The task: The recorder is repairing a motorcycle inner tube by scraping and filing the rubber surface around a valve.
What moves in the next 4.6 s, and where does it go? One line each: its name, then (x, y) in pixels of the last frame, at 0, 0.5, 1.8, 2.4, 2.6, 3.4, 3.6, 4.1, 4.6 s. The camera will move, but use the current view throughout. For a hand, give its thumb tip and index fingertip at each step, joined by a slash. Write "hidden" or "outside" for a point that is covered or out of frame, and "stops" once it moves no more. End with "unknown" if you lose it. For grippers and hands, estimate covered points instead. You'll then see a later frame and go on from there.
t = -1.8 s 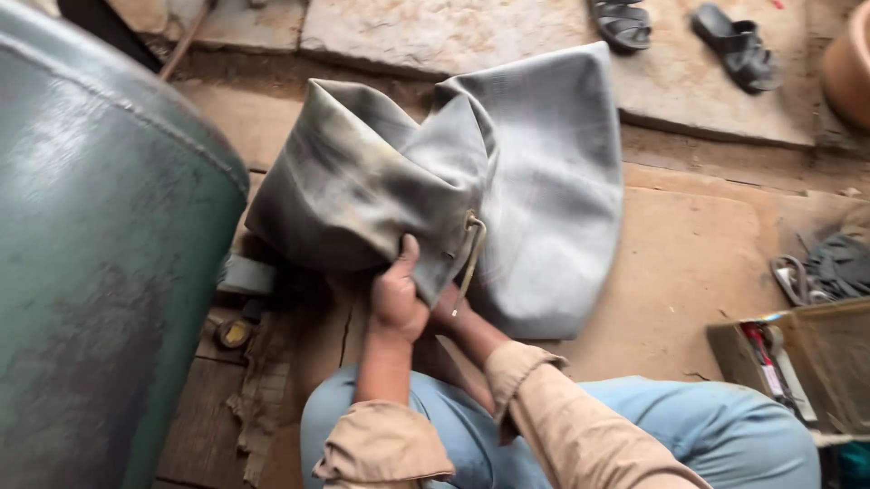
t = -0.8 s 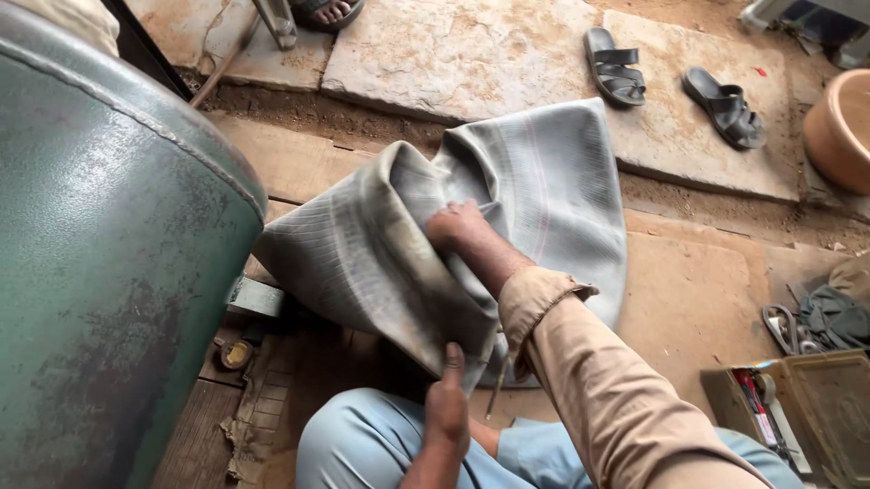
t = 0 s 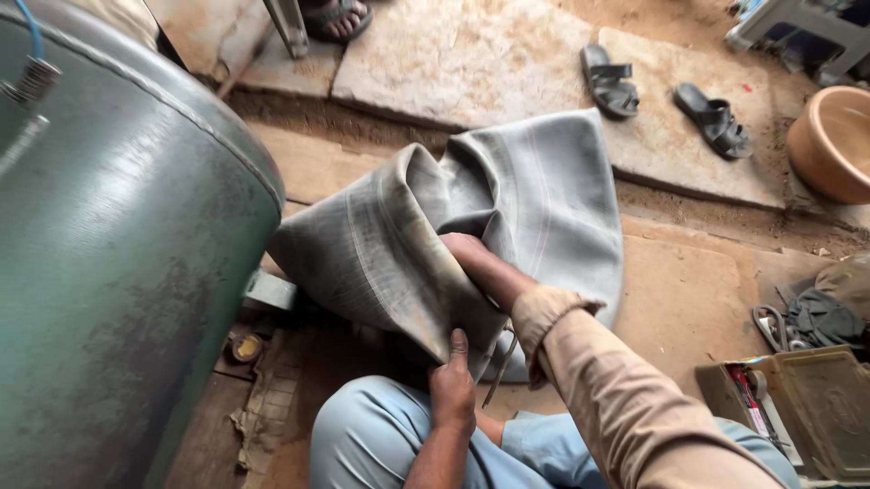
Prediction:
grey rubber inner tube with valve: (455, 244) (498, 250) (519, 255) stops
left hand: (457, 333)/(474, 360) (472, 316)/(474, 317) (486, 347)/(478, 326) (497, 347)/(486, 333) (494, 343)/(486, 332) (479, 336)/(481, 327) (480, 336)/(482, 330) (489, 334)/(481, 321) (487, 335)/(480, 323)
right hand: (422, 254)/(425, 266) (569, 190)/(577, 203) (529, 365)/(515, 369) (514, 367)/(502, 375) (522, 355)/(512, 364) (508, 336)/(511, 340) (500, 334)/(505, 333) (497, 342)/(502, 335) (501, 340)/(502, 342)

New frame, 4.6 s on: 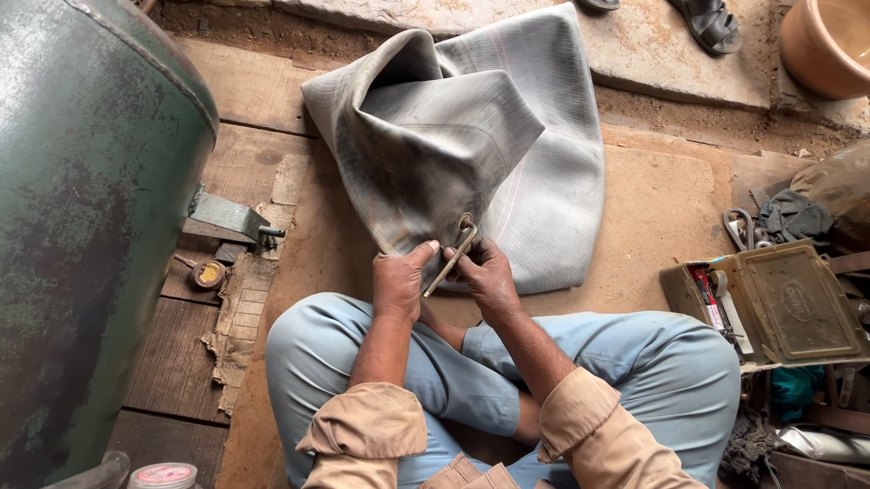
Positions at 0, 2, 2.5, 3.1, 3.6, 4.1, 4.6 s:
grey rubber inner tube with valve: (465, 155) (470, 155) (461, 158) (466, 147) (497, 148) (494, 156) (460, 154)
long flat metal file: hidden hidden hidden outside outside outside (514, 330)
dark crumpled rag: (749, 440) (749, 440) (826, 442) outside (713, 450) stops
left hand: (434, 243)/(427, 232) (426, 246)/(415, 241) (412, 246)/(414, 233) (405, 232)/(405, 235) (413, 229)/(411, 223) (417, 269)/(434, 253) (419, 254)/(416, 229)

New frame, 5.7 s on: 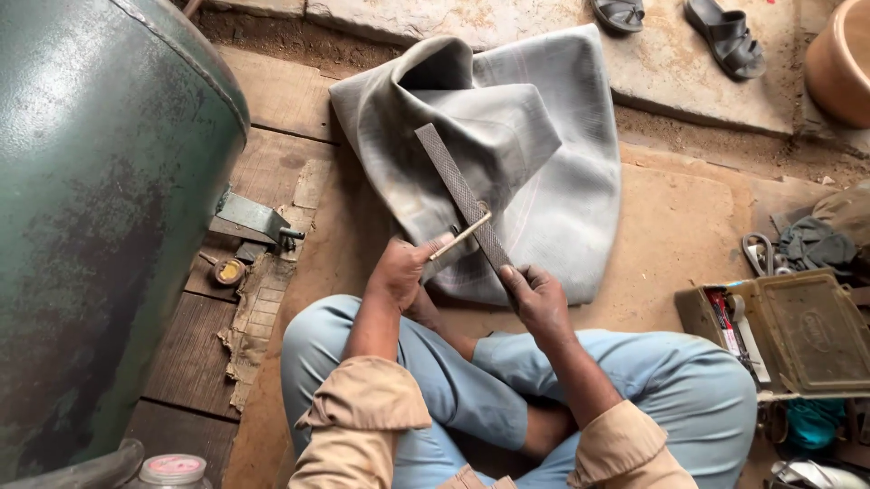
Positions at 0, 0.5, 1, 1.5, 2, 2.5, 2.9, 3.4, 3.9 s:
grey rubber inner tube with valve: (483, 166) (501, 165) (485, 165) (480, 175) (460, 157) (463, 161) (456, 163) (453, 159) (453, 157)
long flat metal file: (465, 201) (486, 213) (463, 236) (469, 237) (479, 276) (439, 178) (463, 254) (487, 296) (471, 263)
left hand: (442, 235)/(448, 234) (420, 162)/(436, 170) (419, 240)/(430, 240) (435, 254)/(440, 259) (430, 254)/(428, 239) (438, 259)/(435, 251) (434, 257)/(433, 247) (429, 253)/(427, 251) (427, 253)/(422, 253)
right hand: (503, 270)/(502, 286) (517, 278)/(513, 294) (498, 299)/(499, 316) (504, 300)/(503, 313) (525, 336)/(524, 360) (479, 263)/(478, 282) (500, 316)/(502, 343) (523, 348)/(527, 373) (511, 329)/(516, 351)

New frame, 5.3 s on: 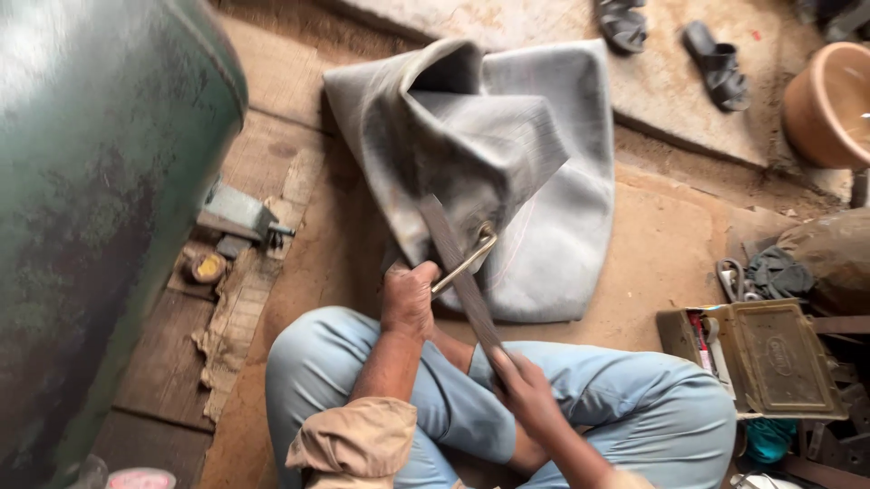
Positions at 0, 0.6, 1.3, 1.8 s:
long flat metal file: (464, 280) (463, 272) (435, 231) (459, 281)
right hand: (497, 353)/(494, 374) (496, 338)/(496, 368) (470, 307)/(470, 334) (493, 348)/(492, 372)

